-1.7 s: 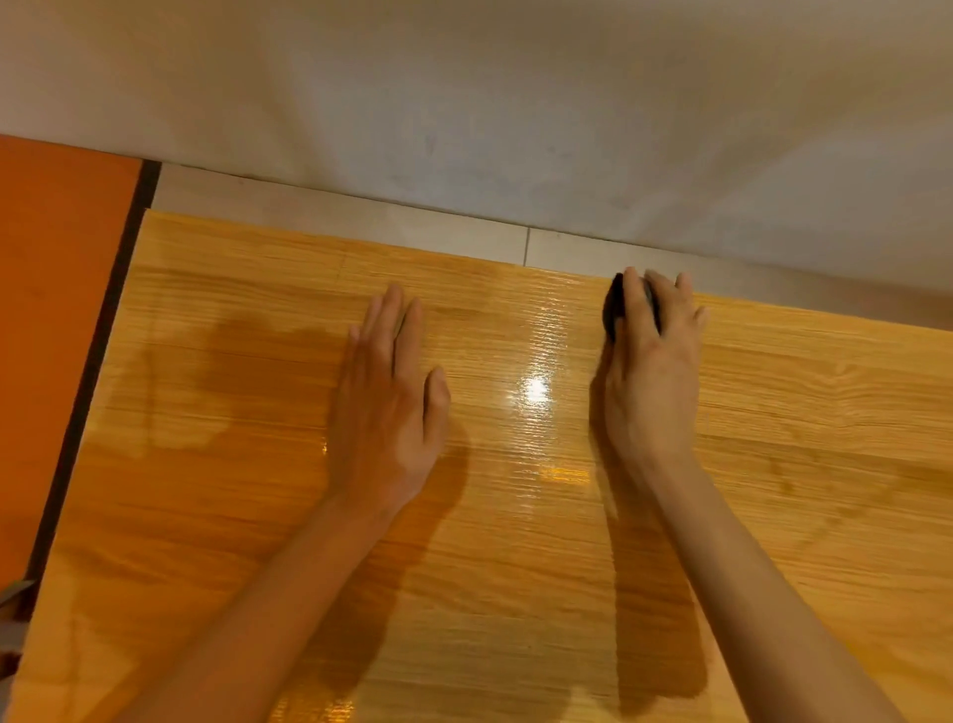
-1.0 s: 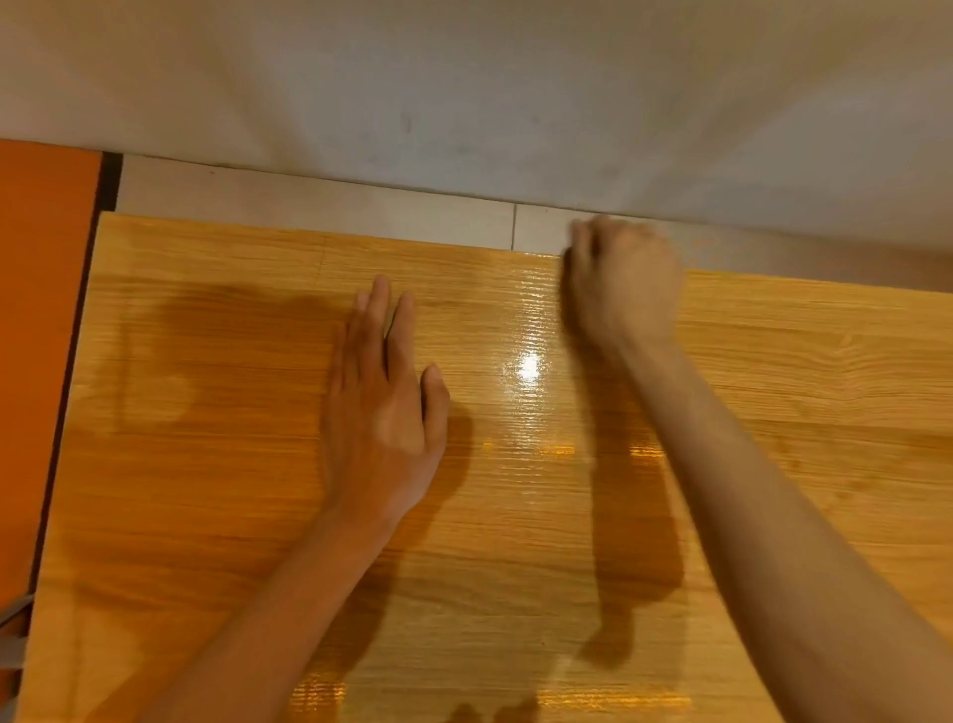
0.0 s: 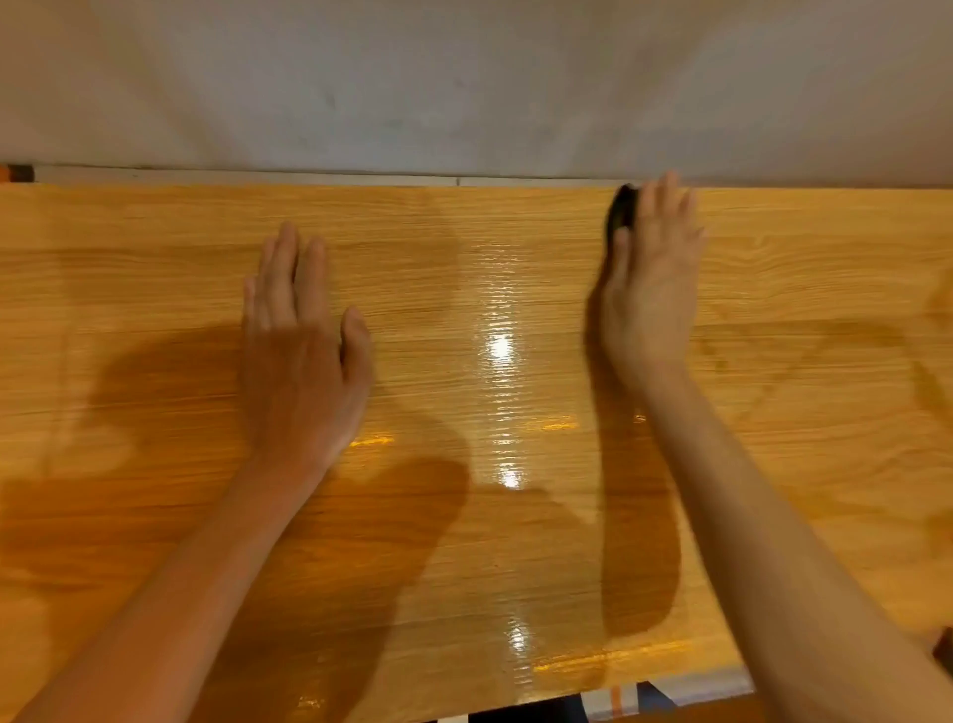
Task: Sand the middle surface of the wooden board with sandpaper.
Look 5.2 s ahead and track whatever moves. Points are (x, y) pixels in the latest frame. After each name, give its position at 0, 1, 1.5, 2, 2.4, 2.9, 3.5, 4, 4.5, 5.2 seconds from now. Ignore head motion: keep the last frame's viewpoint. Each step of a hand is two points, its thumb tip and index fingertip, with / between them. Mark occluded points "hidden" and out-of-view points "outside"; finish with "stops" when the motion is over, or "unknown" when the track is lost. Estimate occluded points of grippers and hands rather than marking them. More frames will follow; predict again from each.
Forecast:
black sandpaper block: (625, 213) (633, 188) (663, 184) (686, 183) (692, 287) (742, 346) (643, 392) (679, 426) (705, 464) (626, 543)
left hand: (346, 304)/(301, 238) (556, 316)/(533, 255) (558, 318)/(532, 250) (563, 318)/(537, 252) (561, 316)/(537, 252) (558, 315)/(537, 249) (547, 463)/(537, 394) (555, 502)/(536, 431) (551, 502)/(538, 433) (562, 503)/(538, 436)
right hand: (632, 230)/(657, 183) (656, 193)/(656, 150) (685, 192)/(682, 146) (709, 184)/(709, 138) (709, 304)/(711, 249) (744, 369)/(758, 320) (647, 426)/(670, 366) (683, 458)/(714, 401) (707, 499)/(745, 445) (656, 567)/(657, 510)

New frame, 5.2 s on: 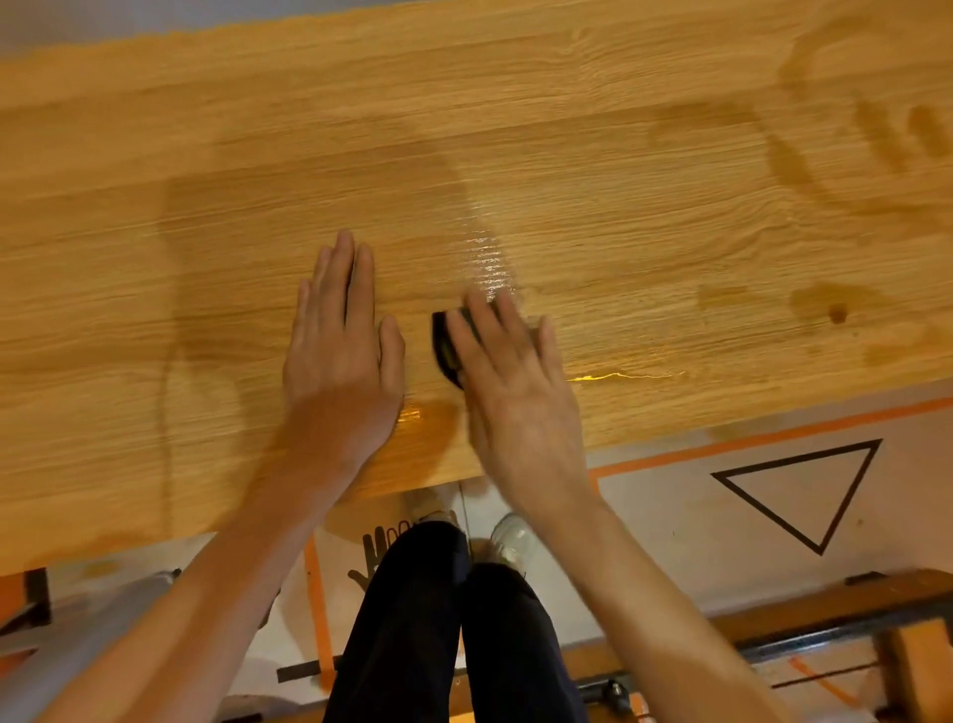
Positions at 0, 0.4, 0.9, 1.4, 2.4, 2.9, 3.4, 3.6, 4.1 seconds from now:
black sandpaper block: (451, 343) (454, 359) (496, 393) (474, 450) (648, 417) (804, 383) (846, 365) (649, 375) (653, 321)
left hand: (379, 309)/(350, 248) (393, 330)/(378, 266) (422, 360)/(410, 299) (427, 363)/(410, 302) (422, 370)/(408, 306) (432, 365)/(424, 300) (549, 281)/(535, 218) stops
right hand: (493, 370)/(473, 302) (465, 391)/(468, 320) (516, 408)/(514, 350) (498, 466)/(475, 410) (664, 429)/(657, 397) (822, 398)/(833, 353) (870, 376)/(875, 334) (666, 407)/(667, 351) (653, 350)/(683, 289)

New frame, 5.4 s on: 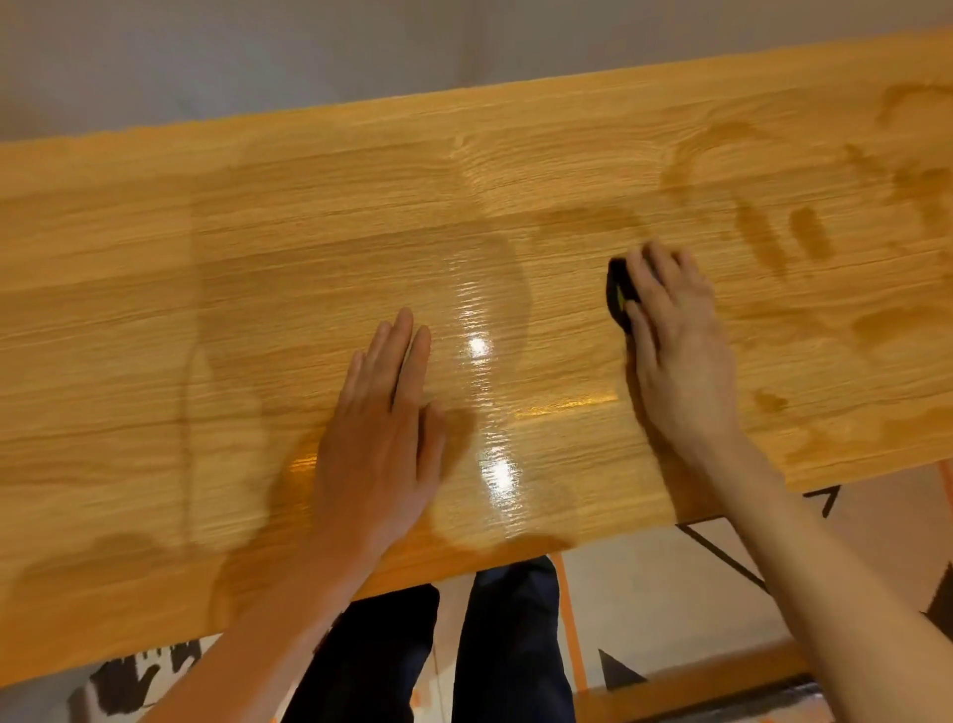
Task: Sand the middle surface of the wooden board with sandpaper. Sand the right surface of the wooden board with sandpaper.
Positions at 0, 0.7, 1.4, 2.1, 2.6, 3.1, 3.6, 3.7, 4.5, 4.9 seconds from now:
black sandpaper block: (624, 292) (584, 300) (534, 418) (474, 208) (484, 179) (439, 156) (471, 110) (495, 72) (496, 95) (613, 61)
left hand: (432, 393)/(417, 328) (428, 400)/(413, 333) (431, 397)/(414, 329) (435, 397)/(417, 331) (362, 222)/(342, 165) (371, 211)/(348, 160) (369, 216)/(348, 159) stops
right hand: (641, 304)/(637, 253) (593, 320)/(594, 261) (552, 439)/(514, 389) (486, 209)/(472, 169) (496, 180)/(482, 140) (447, 157)/(437, 123) (481, 112)/(477, 73) (503, 71)/(505, 35) (495, 99)/(508, 69) (612, 60)/(604, 67)

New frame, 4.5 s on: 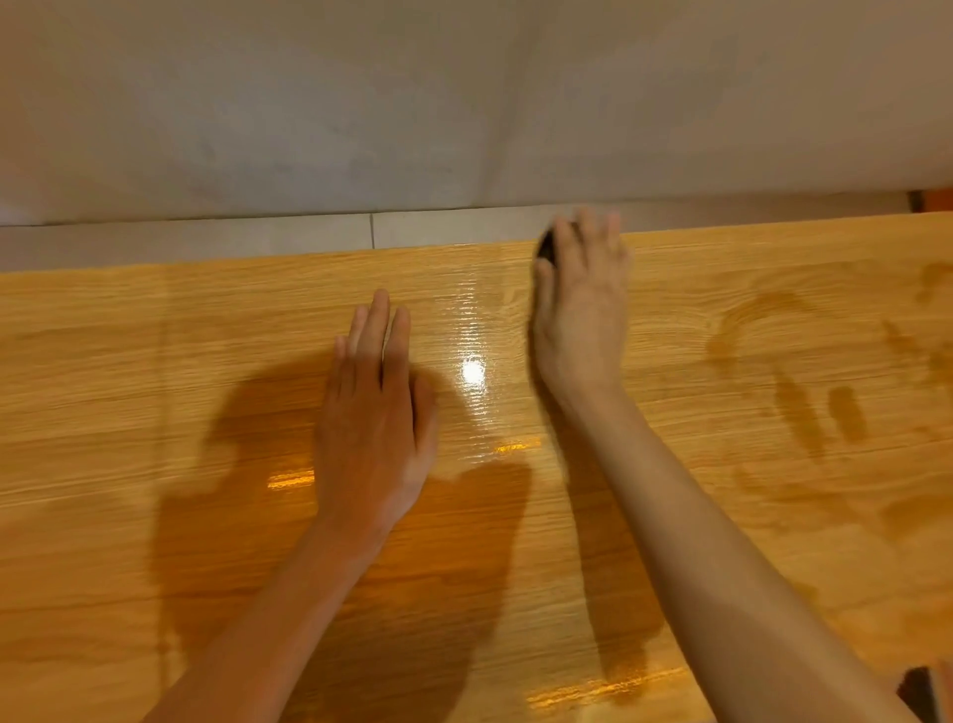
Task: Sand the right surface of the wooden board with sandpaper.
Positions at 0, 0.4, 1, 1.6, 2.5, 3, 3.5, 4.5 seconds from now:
black sandpaper block: (549, 247) (668, 221) (715, 220) (766, 215) (685, 351) (658, 358) (652, 382) (779, 393)
left hand: (416, 371)/(393, 310) (415, 374)/(393, 313) (428, 368)/(397, 309) (593, 366)/(577, 304) (592, 365)/(572, 303) (595, 367)/(578, 305) (592, 366)/(578, 304) (598, 493)/(578, 427)
right hand: (550, 257)/(563, 221) (669, 224)/(656, 220) (733, 207)/(716, 223) (788, 205)/(791, 176) (702, 365)/(691, 316) (673, 370)/(662, 322) (674, 396)/(666, 339) (785, 414)/(794, 365)

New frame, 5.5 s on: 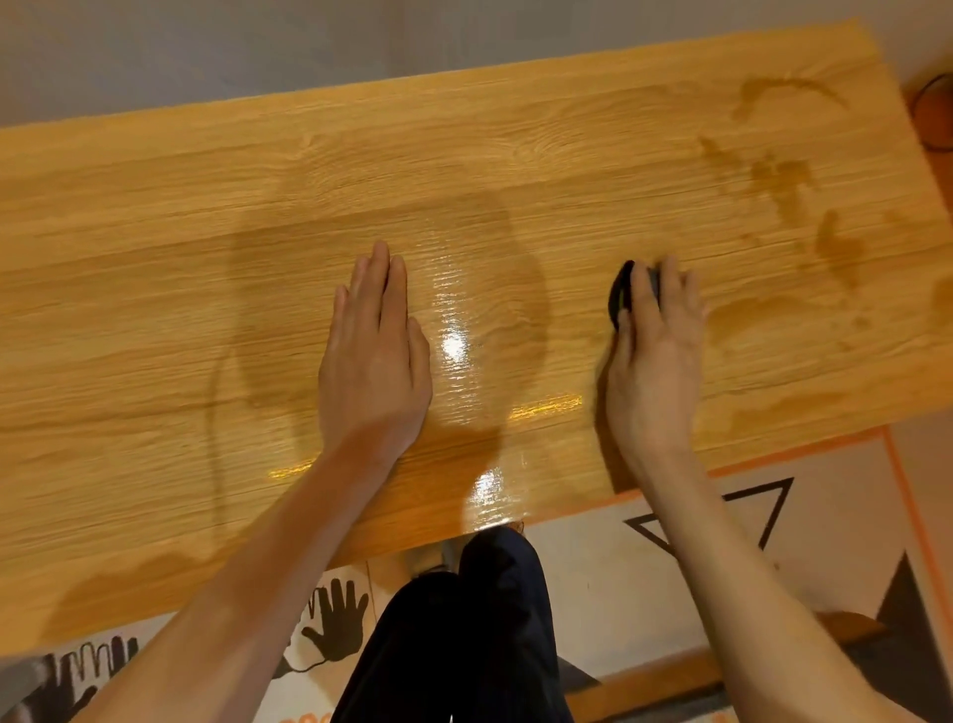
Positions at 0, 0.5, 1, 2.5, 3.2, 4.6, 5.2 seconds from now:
black sandpaper block: (627, 292) (631, 324) (645, 357) (648, 458) (639, 453) (785, 341) (735, 310)
left hand: (400, 311)/(383, 255) (420, 354)/(412, 288) (425, 422)/(422, 355) (426, 430)/(416, 366) (426, 430)/(416, 366) (552, 341)/(543, 280) (551, 344)/(546, 281)
right hand: (637, 313)/(648, 261) (636, 344)/(653, 293) (654, 379)/(668, 328) (680, 466)/(663, 436) (644, 465)/(644, 424) (794, 348)/(804, 313) (749, 323)/(732, 283)

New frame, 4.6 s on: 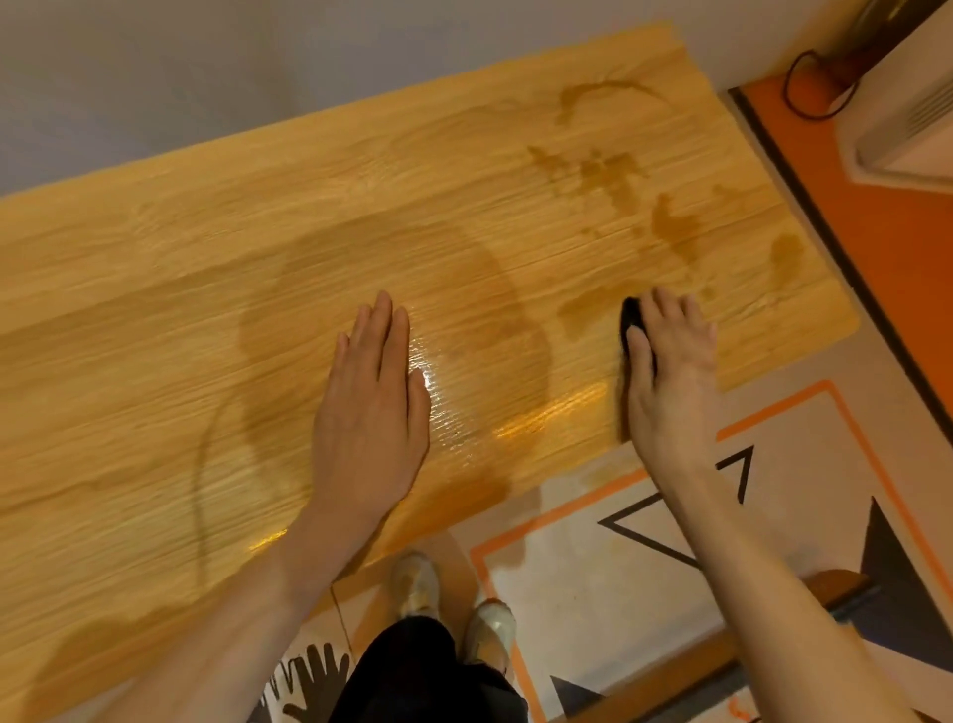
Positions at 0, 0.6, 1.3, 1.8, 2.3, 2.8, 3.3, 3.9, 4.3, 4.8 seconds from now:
black sandpaper block: (634, 323) (584, 302) (560, 406) (513, 410) (499, 371) (497, 328) (513, 173) (402, 174) (492, 123) (472, 104)
left hand: (406, 365)/(389, 307) (408, 368)/(393, 307) (414, 368)/(394, 309) (416, 367)/(395, 310) (414, 373)/(397, 313) (355, 271)/(325, 214) (338, 226)/(307, 180) stops
right hand: (639, 329)/(648, 294) (598, 313)/(576, 277) (581, 434)/(538, 390) (543, 453)/(490, 399) (504, 402)/(472, 357) (512, 355)/(468, 303) (520, 183)/(510, 148) (410, 181)/(393, 138) (501, 129)/(497, 94) (485, 108)/(473, 75)

